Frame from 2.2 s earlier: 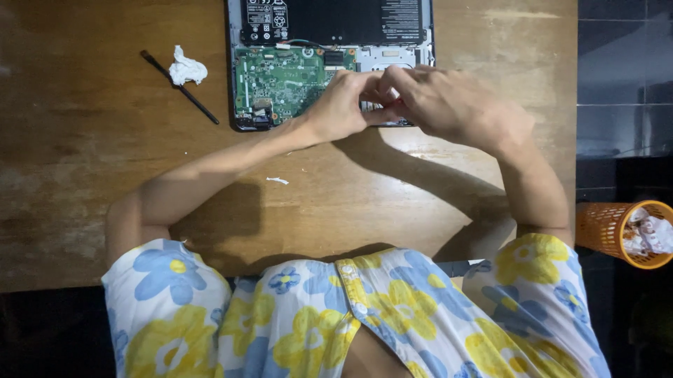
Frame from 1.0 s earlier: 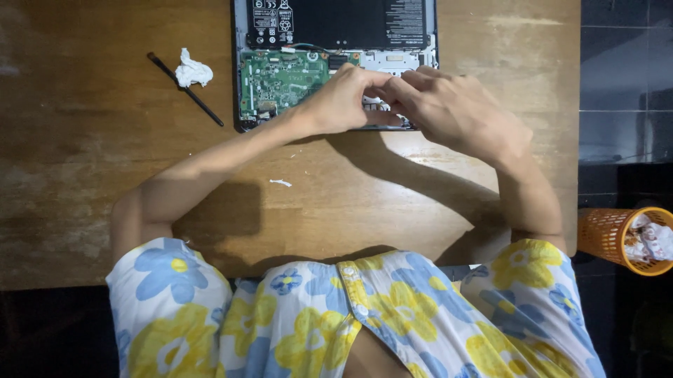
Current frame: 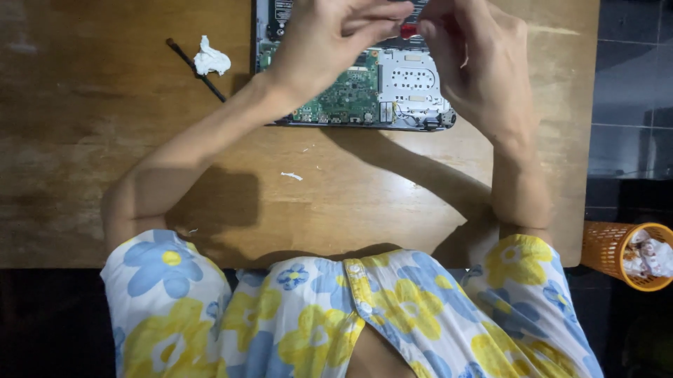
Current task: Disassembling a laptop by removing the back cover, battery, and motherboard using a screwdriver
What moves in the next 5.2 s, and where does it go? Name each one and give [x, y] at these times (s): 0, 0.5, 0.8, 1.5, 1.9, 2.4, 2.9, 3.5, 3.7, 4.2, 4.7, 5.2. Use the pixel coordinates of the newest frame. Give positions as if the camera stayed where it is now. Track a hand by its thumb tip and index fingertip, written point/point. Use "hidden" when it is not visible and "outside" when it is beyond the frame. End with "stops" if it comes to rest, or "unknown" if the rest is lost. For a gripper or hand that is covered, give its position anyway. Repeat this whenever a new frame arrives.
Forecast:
red-handled screwdriver: [410, 29] [473, 28] [409, 90] [404, 119] [361, 128] [304, 99] [304, 98] [403, 61] [403, 69] [399, 64] [408, 59] [425, 50]
green laptop motherboard: [331, 92] [331, 92] [331, 92] [331, 92] [331, 92] [331, 92] [331, 92] [331, 92] [331, 92] [320, 82] [319, 79] [328, 70]
small wireless card: [386, 111] [386, 111] [389, 111] [389, 126] [388, 131] [386, 136] [384, 141] stops
right hand: [430, 18]/[430, 26] [499, 1]/outside [393, 115]/[404, 87] [399, 138]/[404, 116] [348, 139]/[353, 126] [298, 112]/[299, 96] [301, 117]/[300, 92] [393, 78]/[407, 58] [390, 86]/[401, 72] [388, 96]/[387, 68] [391, 90]/[393, 55] [410, 60]/[407, 52]

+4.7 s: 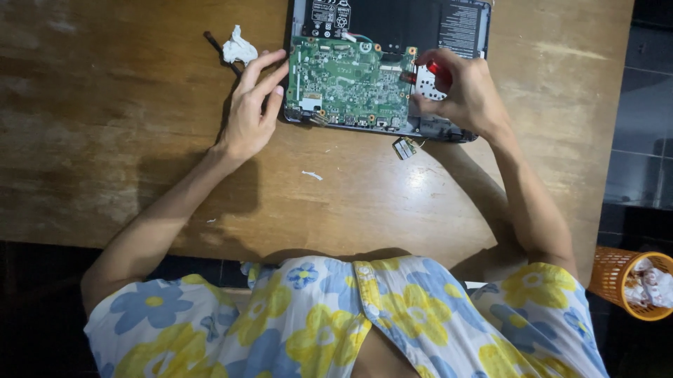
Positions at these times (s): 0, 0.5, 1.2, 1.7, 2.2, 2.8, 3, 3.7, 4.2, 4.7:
red-handled screwdriver: [435, 70] [453, 64] [502, 52] [440, 139] [433, 135] [462, 100] [456, 76] [416, 84] [385, 81] [388, 112]
green laptop motherboard: [349, 84] [359, 75] [379, 43] [373, 93] [371, 90] stops
left hand: [277, 85]/[287, 59] [298, 74]/[296, 58] [301, 44]/[298, 24] [318, 89]/[331, 90] [319, 82]/[326, 85] [334, 109]/[348, 112] [352, 144]/[368, 145] [336, 121]/[325, 108] [340, 128]/[340, 106] [345, 123]/[345, 99]
right hand: [416, 99]/[421, 65] [437, 72]/[435, 63] [456, 55]/[471, 51] [436, 122]/[445, 125] [429, 122]/[439, 123] [450, 102]/[446, 90] [433, 89]/[438, 81] [391, 95]/[404, 85] [376, 96]/[386, 92] [374, 133]/[388, 106]

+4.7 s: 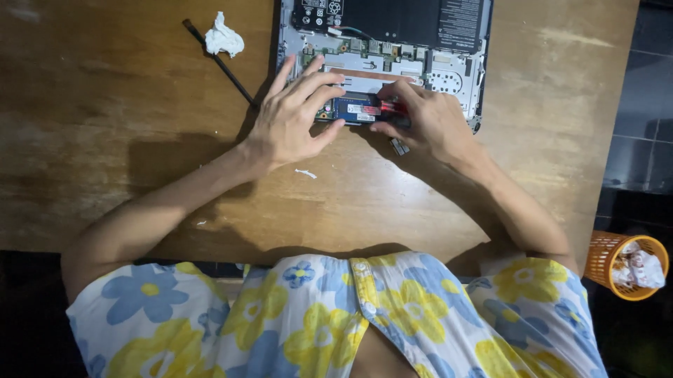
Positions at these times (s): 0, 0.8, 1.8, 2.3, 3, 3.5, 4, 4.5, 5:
red-handled screwdriver: [387, 108] [400, 104] [396, 144] [415, 110] [420, 40] [403, 36] [398, 35] [400, 34] [388, 45]
blue RAM stick: [356, 110] [358, 113] [360, 115] [256, 5] [250, 1] stops
left hand: [341, 119]/[341, 94] [330, 109]/[335, 95] [340, 110]/[336, 112] [235, 13]/[234, 16] [318, 50]/[325, 32] [371, 57]/[386, 45] [364, 62]/[381, 50] [364, 63]/[382, 52] [371, 69]/[380, 56]
right hand: [372, 130]/[387, 101] [388, 117]/[387, 98] [384, 143]/[392, 129] [413, 117]/[409, 97] [408, 43]/[409, 40] [389, 41]/[391, 38] [385, 40]/[390, 37] [386, 40]/[390, 39] [376, 57]/[379, 49]

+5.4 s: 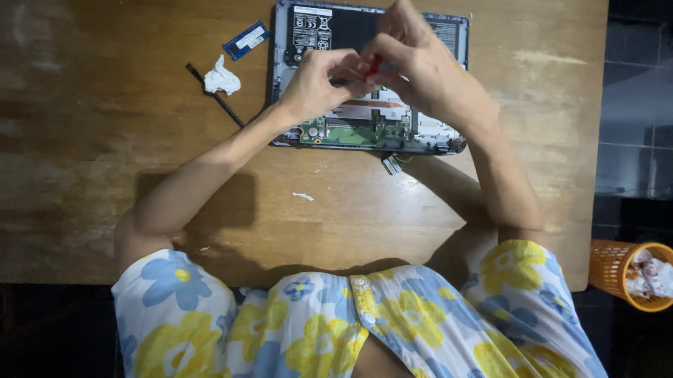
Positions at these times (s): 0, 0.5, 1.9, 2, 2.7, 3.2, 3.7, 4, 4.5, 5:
red-handled screwdriver: [372, 66] [372, 77] [372, 82] [372, 83] hidden hidden [386, 59] [401, 57] [375, 77] [345, 100]
left hand: [375, 87]/[369, 80] [375, 86]/[375, 74] [371, 90]/[375, 85] [369, 91]/[371, 84] [372, 94]/[372, 87] [362, 82]/[377, 72] [365, 77]/[366, 65] [362, 70]/[364, 63] [363, 74]/[375, 53] [321, 107]/[335, 99]
right hand: [365, 76]/[369, 64] [379, 64]/[374, 68] [389, 76]/[380, 81] [380, 78]/[375, 76] [378, 82]/[380, 76] [393, 73]/[381, 69] [410, 48]/[402, 52] [414, 48]/[412, 49] [381, 76]/[386, 72] [353, 92]/[355, 91]

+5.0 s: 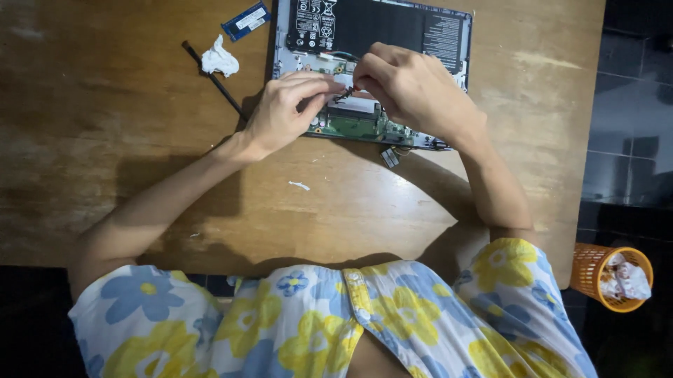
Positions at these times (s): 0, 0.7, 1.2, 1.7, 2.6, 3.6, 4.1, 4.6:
red-handled screwdriver: [352, 89] [344, 87] hidden hidden hidden hidden [346, 75] [352, 72]
left hand: [326, 95]/[341, 87] [329, 101]/[339, 91] [343, 88]/[340, 81] [348, 90]/[348, 84] [352, 91]/[344, 88] [351, 90]/[350, 87] [349, 89]/[346, 84] [340, 79]/[352, 64]
right hand: [362, 80]/[364, 79] [357, 74]/[361, 75] [340, 77]/[326, 66] [347, 78]/[341, 69] [351, 82]/[340, 81] [356, 79]/[347, 67] [333, 90]/[346, 63] [365, 59]/[367, 58]

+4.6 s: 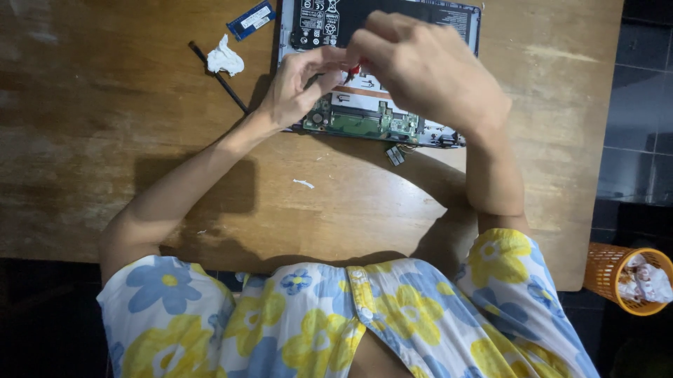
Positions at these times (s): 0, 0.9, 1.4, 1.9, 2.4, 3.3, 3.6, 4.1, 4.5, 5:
red-handled screwdriver: [353, 70] [344, 44] [336, 49] [334, 49] [332, 50] [328, 56] [324, 62] hidden hidden hidden
left hand: [342, 77]/[354, 62] [330, 54]/[340, 28] [330, 66]/[345, 63] [331, 65]/[342, 65] [328, 65]/[338, 67] [329, 70]/[338, 62] [322, 67]/[316, 74] [331, 77]/[329, 55] [339, 68]/[326, 64] [334, 69]/[327, 59]
right hand: [366, 57]/[367, 55] [346, 40]/[359, 34] [338, 53]/[348, 51] [335, 55]/[348, 50] [334, 56]/[345, 52] [341, 59]/[337, 55] [342, 54]/[327, 54] [335, 74]/[327, 56] [334, 53]/[337, 45] [330, 61]/[317, 51]

